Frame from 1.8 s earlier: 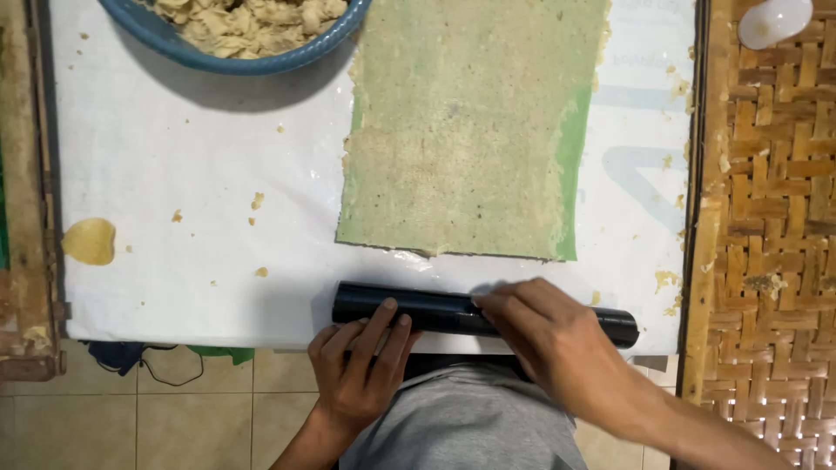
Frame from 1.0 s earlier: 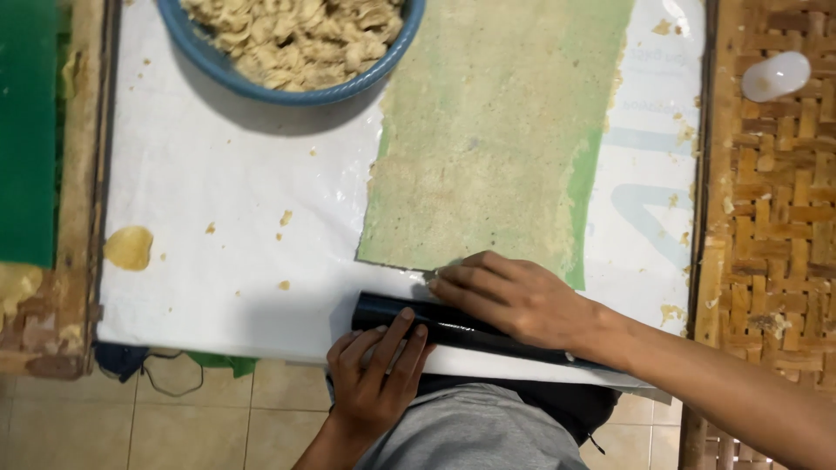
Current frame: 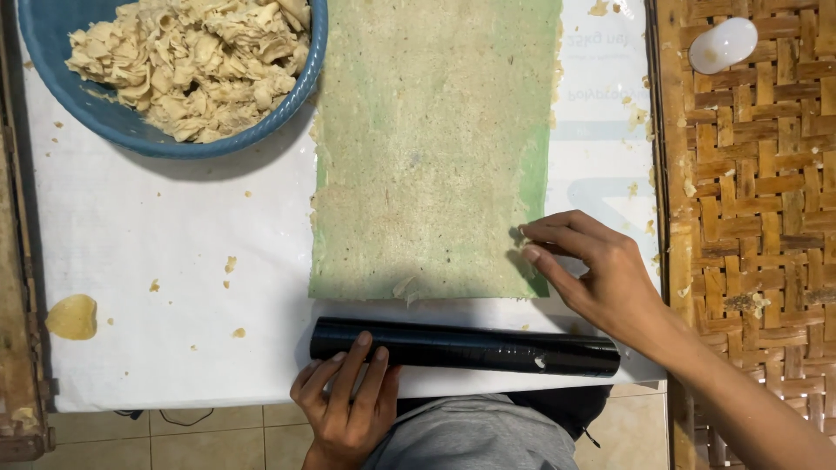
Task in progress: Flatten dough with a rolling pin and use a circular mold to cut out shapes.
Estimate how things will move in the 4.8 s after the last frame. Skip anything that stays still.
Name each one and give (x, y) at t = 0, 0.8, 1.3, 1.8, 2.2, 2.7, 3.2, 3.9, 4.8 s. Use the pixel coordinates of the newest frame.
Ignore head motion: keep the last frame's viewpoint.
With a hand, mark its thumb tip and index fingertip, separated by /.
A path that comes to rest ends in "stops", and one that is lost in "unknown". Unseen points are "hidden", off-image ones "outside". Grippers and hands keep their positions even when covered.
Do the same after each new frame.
black rolling pin: (465, 349) (463, 350) (477, 362) (448, 233) (449, 257) (451, 326) (400, 332) (411, 314) (410, 309)
left hand: (395, 360)/(383, 352) (445, 368)/(431, 350) (457, 376)/(478, 334) (452, 252)/(446, 206) (479, 309)/(441, 219) (440, 353)/(446, 330) (386, 349)/(387, 324) (397, 326)/(399, 309) (397, 321)/(395, 303)
right hand: (532, 255)/(525, 236) (525, 257)/(520, 239) (537, 253)/(526, 241) (525, 192)/(538, 137) (519, 265)/(540, 192) (548, 362)/(556, 331) (395, 210)/(392, 173) outside outside

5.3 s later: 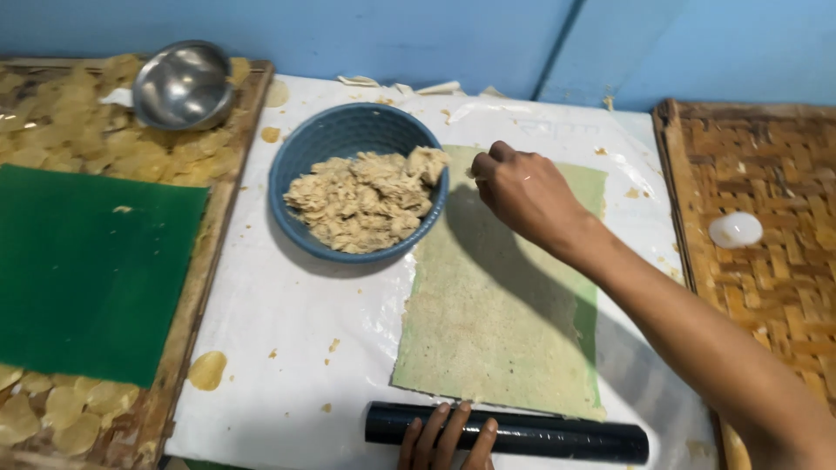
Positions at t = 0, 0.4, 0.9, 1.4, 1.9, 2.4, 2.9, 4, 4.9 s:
black rolling pin: (506, 432) (505, 436) (509, 435) (507, 432) (508, 433) (512, 433) (509, 431) (511, 433) (546, 457)
small pinch of dough: (470, 172) (626, 268) (625, 278) (628, 272) (631, 271) (635, 279) (643, 280) (624, 275) (650, 292)
left hand: (489, 435)/(493, 424) (494, 452)/(497, 427) (496, 452)/(499, 426) (494, 450)/(496, 424) (495, 449)/(497, 424) (496, 447)/(501, 420) (492, 448)/(500, 420) (493, 449)/(502, 422) (518, 463)/(529, 428)
right hand: (487, 180)/(484, 171) (607, 273)/(614, 264) (609, 281)/(617, 277) (617, 278)/(616, 274) (624, 278)/(620, 269) (620, 280)/(622, 276) (638, 282)/(628, 272) (612, 271)/(633, 269) (623, 282)/(624, 271)

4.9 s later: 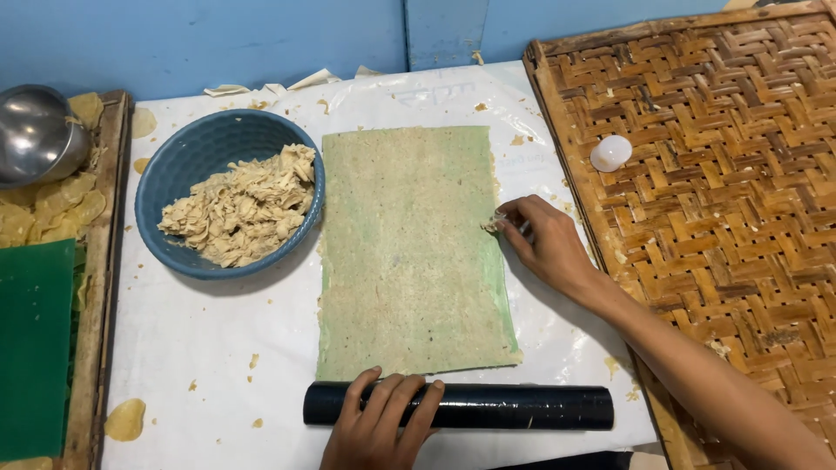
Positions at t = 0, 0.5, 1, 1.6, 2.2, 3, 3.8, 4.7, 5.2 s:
black rolling pin: (458, 406) (468, 408) (469, 400) (446, 324) (444, 223) (444, 237) (445, 220) (440, 286) (445, 291)
small pinch of dough: (491, 226) (492, 225) (495, 229) (491, 231) (491, 231) (491, 231) (491, 231) (500, 277) (504, 288)
left hand: (437, 420)/(437, 384) (446, 426)/(446, 385) (437, 404)/(446, 376) (426, 337)/(430, 295) (433, 235)/(425, 205) (429, 262)/(431, 220) (470, 223)/(445, 191) (448, 336)/(448, 296) (441, 302)/(449, 273)
right hand: (503, 226)/(504, 216) (505, 241)/(495, 220) (497, 230)/(507, 212) (534, 223)/(503, 196) (508, 186)/(504, 167) (502, 243)/(512, 193) (506, 176)/(516, 156) (525, 352)/(529, 300) (514, 318)/(514, 278)

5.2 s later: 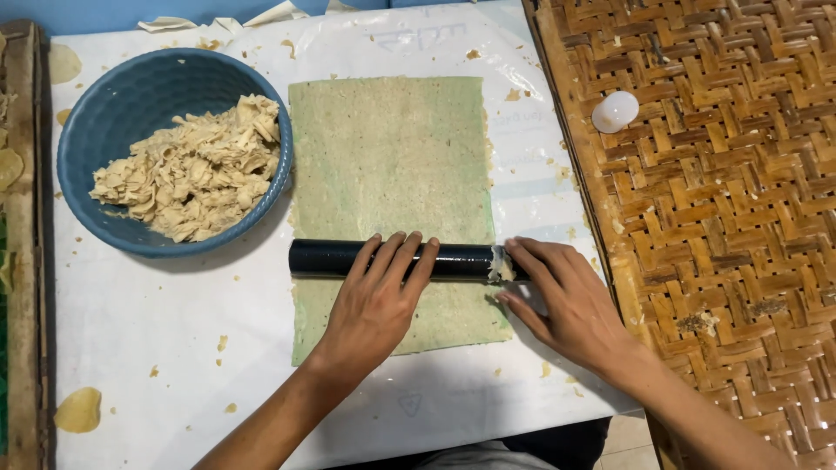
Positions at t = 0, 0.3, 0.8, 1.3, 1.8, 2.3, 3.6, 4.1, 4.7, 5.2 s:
black rolling pin: (430, 261) (429, 257) (430, 246) (414, 222) (409, 230) (416, 230) (426, 217) (420, 207) (428, 273) (422, 216)
small pinch of dough: (500, 264) (496, 273) (509, 272) (525, 204) (485, 228) (488, 224) hidden hidden hidden hidden
left hand: (426, 273)/(435, 241) (429, 270)/(434, 233) (438, 266)/(435, 222) (400, 222)/(414, 226) (398, 233)/(402, 229) (408, 239)/(401, 224) (438, 231)/(437, 192) (453, 232)/(424, 170) (436, 290)/(441, 249) (452, 220)/(428, 165)
right hand: (504, 289)/(505, 245) (502, 276)/(488, 247) (517, 274)/(510, 258) (513, 206)/(517, 190) (489, 219)/(486, 209) (497, 221)/(492, 210) (497, 212)/(501, 170) (493, 228)/(502, 163) (527, 272)/(517, 225) (486, 223)/(505, 159)

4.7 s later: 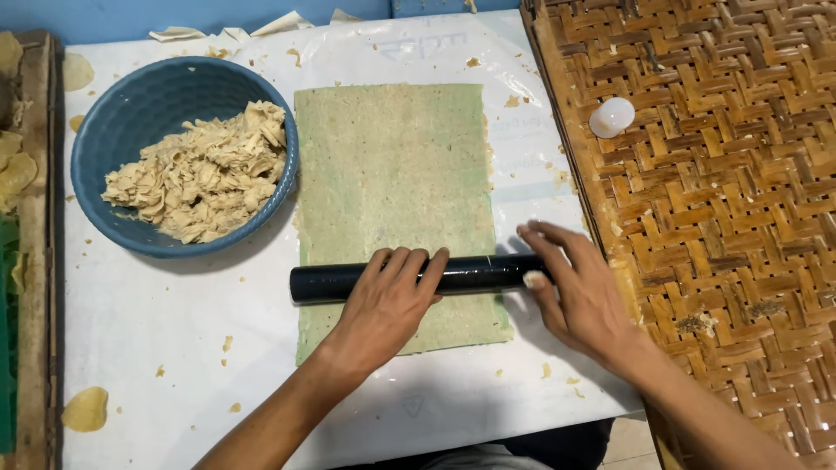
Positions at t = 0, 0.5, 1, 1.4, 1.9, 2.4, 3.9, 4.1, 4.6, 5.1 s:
black rolling pin: (431, 277) (426, 220) (421, 219) (425, 243) (422, 265) (413, 240) (410, 245) (410, 247) (437, 287) (440, 305)
small lump of dough: hidden hidden hidden hidden hidden hidden hidden (284, 118) (491, 206) (489, 249)
left hand: (439, 293)/(444, 253) (455, 224)/(433, 171) (458, 237)/(420, 171) (454, 279)/(420, 206) (432, 302)/(409, 244) (417, 250)/(403, 213) (415, 246)/(401, 218) (417, 251)/(403, 220) (448, 307)/(424, 285) (453, 322)/(430, 301)
right hand: (529, 276)/(519, 230) (488, 228)/(507, 167) (483, 231)/(506, 162) (498, 285)/(512, 214) (500, 300)/(509, 231) (291, 134)/(262, 93) (301, 129)/(244, 83) (288, 124)/(268, 78) (494, 208)/(494, 197) (501, 254)/(498, 250)

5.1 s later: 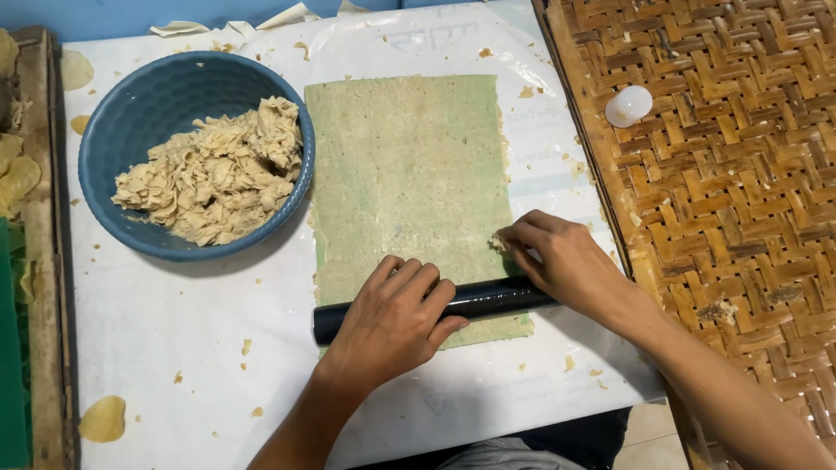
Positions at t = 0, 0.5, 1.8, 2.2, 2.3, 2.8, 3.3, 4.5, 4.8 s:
black rolling pin: (452, 303) (453, 303) (431, 229) (436, 263) (441, 275) (430, 234) (438, 260) (462, 311) (447, 262)
left hand: (466, 320)/(441, 300) (458, 331)/(451, 288) (457, 231)/(430, 180) (457, 301)/(448, 247) (452, 302)/(446, 275) (439, 251)/(434, 219) (471, 271)/(433, 209) (455, 326)/(470, 295) (455, 277)/(449, 249)
right hand: (511, 248)/(507, 244) (503, 237)/(505, 233) (499, 155)/(509, 116) (509, 241)/(517, 179) (523, 272)/(526, 209) (500, 171)/(508, 130) (499, 240)/(504, 175) (560, 275)/(540, 239) (508, 209)/(500, 185)

